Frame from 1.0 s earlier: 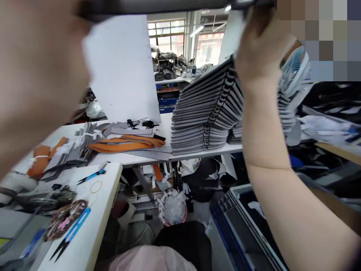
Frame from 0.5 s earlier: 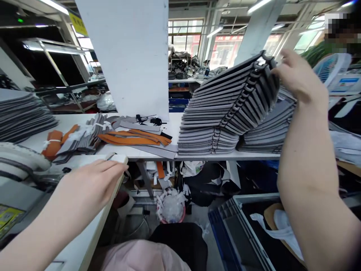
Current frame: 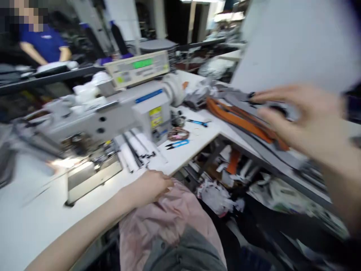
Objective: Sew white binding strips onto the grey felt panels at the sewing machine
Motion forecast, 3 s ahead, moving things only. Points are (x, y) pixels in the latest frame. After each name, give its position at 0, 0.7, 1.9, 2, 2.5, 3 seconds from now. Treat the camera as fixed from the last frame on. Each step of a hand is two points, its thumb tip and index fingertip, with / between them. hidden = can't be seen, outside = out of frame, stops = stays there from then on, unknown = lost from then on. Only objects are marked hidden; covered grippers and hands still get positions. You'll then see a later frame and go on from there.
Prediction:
left hand: (167, 188)/(168, 192) (135, 189)/(130, 173) (118, 176)/(113, 168) (118, 176)/(114, 168) (121, 176)/(114, 166) (122, 174)/(116, 164)
right hand: (222, 124)/(212, 116) (117, 154)/(115, 149) unknown

